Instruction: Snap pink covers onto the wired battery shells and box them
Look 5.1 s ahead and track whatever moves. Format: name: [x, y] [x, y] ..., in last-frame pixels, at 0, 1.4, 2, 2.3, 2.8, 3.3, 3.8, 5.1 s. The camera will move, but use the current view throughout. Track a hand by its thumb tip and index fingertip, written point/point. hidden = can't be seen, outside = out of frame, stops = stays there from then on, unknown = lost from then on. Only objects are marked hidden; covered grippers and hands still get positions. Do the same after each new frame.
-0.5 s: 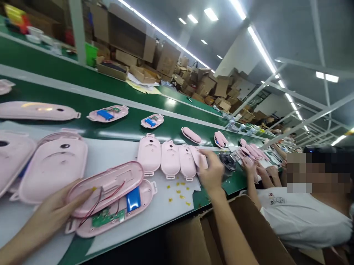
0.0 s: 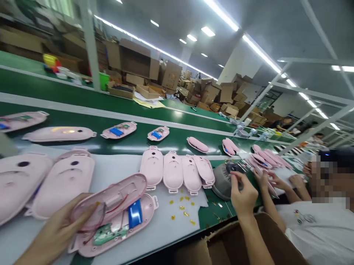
pink cover with wires: [110, 201] [111, 199] [110, 200] [109, 202] [120, 193] [116, 197] [102, 248] [189, 147]
pink shell with battery and circuit board: [118, 227] [118, 227] [118, 227] [118, 227] [118, 227] [118, 227] [105, 262] [189, 153]
small piece of yellow tape: hidden hidden hidden [185, 192] [100, 211] [97, 216] hidden hidden
left hand: [98, 204]/[100, 198] [96, 210]/[101, 200] [96, 210]/[101, 200] [97, 209]/[101, 201] [93, 211]/[97, 203] [80, 233]/[85, 227] outside/[87, 260] unknown
right hand: [231, 177]/[229, 173] [226, 169]/[221, 169] [225, 172]/[225, 172] [193, 184]/[192, 184] [96, 228]/[99, 232] [93, 227]/[108, 228] outside/[108, 213] unknown

